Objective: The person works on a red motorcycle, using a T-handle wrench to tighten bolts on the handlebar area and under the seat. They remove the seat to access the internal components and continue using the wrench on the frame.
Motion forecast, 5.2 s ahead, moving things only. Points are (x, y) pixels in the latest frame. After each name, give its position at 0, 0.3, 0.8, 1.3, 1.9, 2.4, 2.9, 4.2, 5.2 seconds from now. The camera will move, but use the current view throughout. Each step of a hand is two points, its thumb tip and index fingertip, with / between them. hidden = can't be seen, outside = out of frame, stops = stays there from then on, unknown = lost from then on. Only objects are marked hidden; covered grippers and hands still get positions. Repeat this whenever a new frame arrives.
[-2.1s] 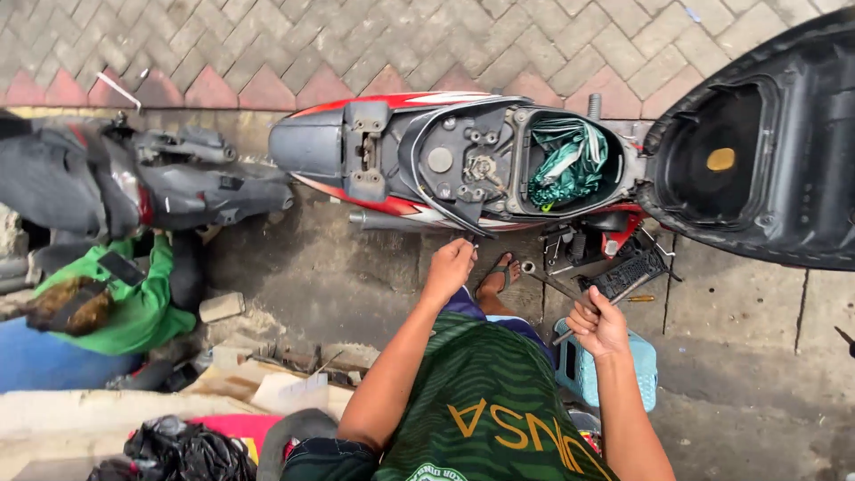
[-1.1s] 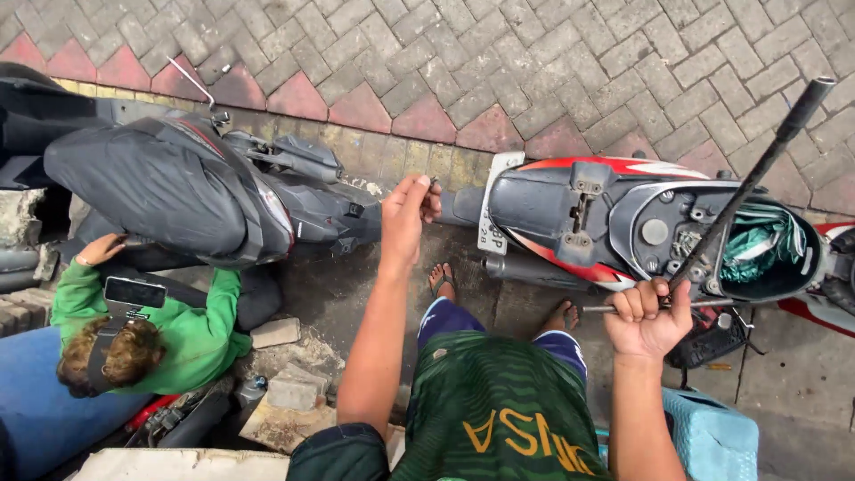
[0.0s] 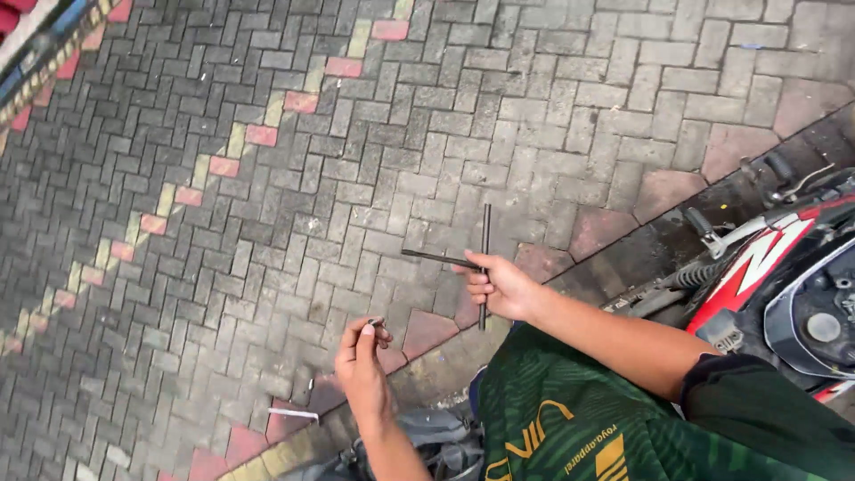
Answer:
black T-handle socket wrench: (448, 261) (510, 157) (572, 163) (671, 176) (810, 155) outside (813, 88) (805, 136) (748, 160)
small metal bolt: (377, 322) (396, 236) (346, 90) (600, 3) (812, 5) outside outside hidden hidden
left hand: (366, 326)/(377, 321) (386, 234)/(397, 240) (342, 83)/(344, 93) outside/(597, 7) (815, 0)/(809, 5) outside outside (788, 211)/(778, 212) (775, 219)/(765, 220)
right hand: (466, 248)/(455, 267) (538, 174)/(517, 185) (580, 184)/(560, 170) (663, 204)/(656, 179) (778, 171)/(763, 153) (820, 72)/(820, 57) (775, 67)/(775, 62) (779, 98)/(789, 95) (727, 122)/(747, 112)

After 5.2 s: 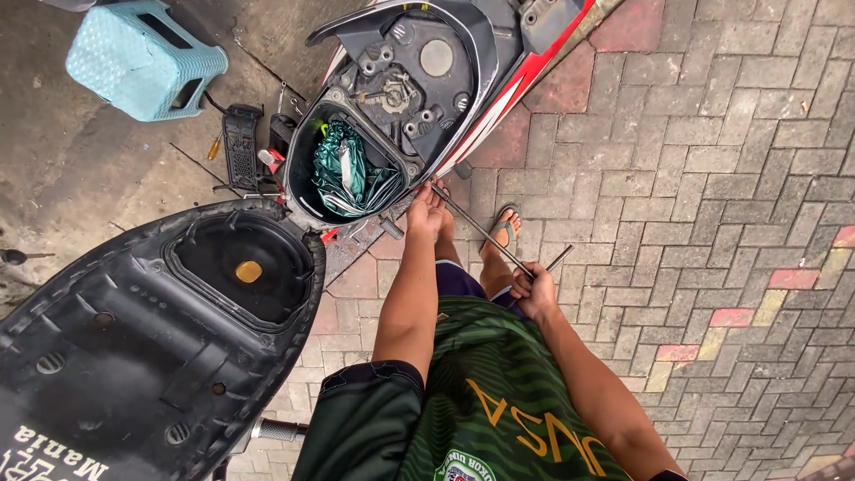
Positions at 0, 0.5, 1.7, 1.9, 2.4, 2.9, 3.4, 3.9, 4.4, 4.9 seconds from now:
black T-handle socket wrench: (482, 231) (478, 233) (470, 236) stops
right hand: (525, 263)/(513, 274) (519, 265)/(506, 274) (502, 271)/(497, 282) stops

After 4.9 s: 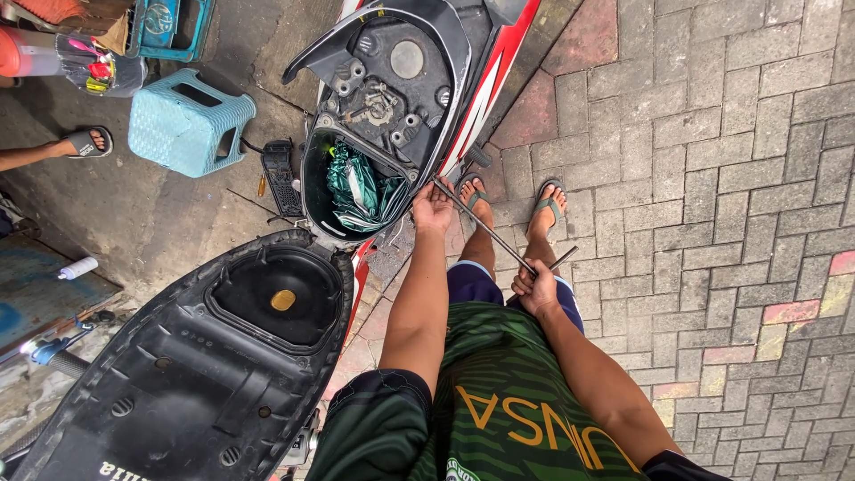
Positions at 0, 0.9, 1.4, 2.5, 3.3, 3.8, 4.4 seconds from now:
black T-handle socket wrench: (485, 227) (483, 226) (478, 228) (492, 225) (486, 240) stops
left hand: (434, 181)/(434, 180) (430, 183)/(431, 183) (431, 183)/(432, 183) (476, 208)/(481, 203) (468, 213)/(473, 207) (462, 216)/(468, 213) (460, 214)/(464, 211)
right hand: (526, 258)/(522, 276) (526, 257)/(521, 274) (514, 253)/(520, 265) (537, 280)/(535, 255) (523, 294)/(513, 290) (524, 292)/(528, 284) (523, 283)/(535, 271)

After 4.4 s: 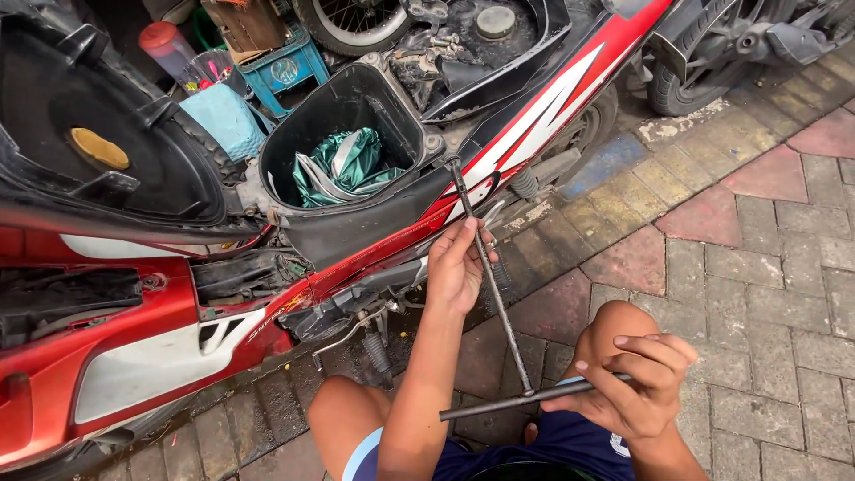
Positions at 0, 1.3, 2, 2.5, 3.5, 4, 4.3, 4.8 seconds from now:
black T-handle socket wrench: (490, 277) (504, 272) (509, 273) (503, 272) (500, 272) stops
left hand: (473, 223)/(481, 222) (526, 316)/(527, 304) (525, 315)/(538, 293) (517, 316)/(526, 299) (510, 305)/(527, 294) (512, 300)/(528, 296) (508, 299)/(528, 295) (501, 295)/(525, 295)
right hand: (541, 406)/(580, 369) (552, 394)/(581, 356) (564, 397)/(566, 376) (645, 368)/(627, 314) (495, 265)/(495, 284) (501, 259)/(493, 276) (497, 258)/(489, 277) (491, 263)/(494, 279)

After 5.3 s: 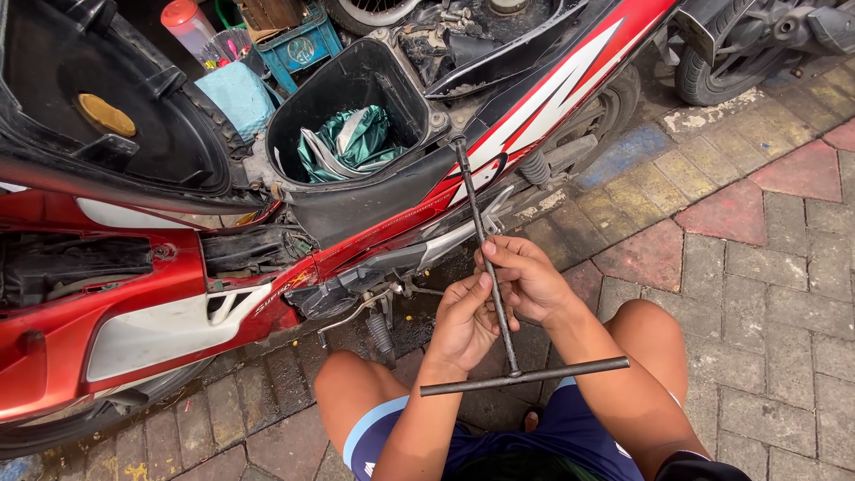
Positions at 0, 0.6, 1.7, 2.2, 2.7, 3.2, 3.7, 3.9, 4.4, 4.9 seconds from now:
left hand: (490, 277)/(515, 277) (498, 284)/(519, 279) (501, 289)/(519, 280) (496, 292)/(516, 279) (504, 290)/(522, 279) stops

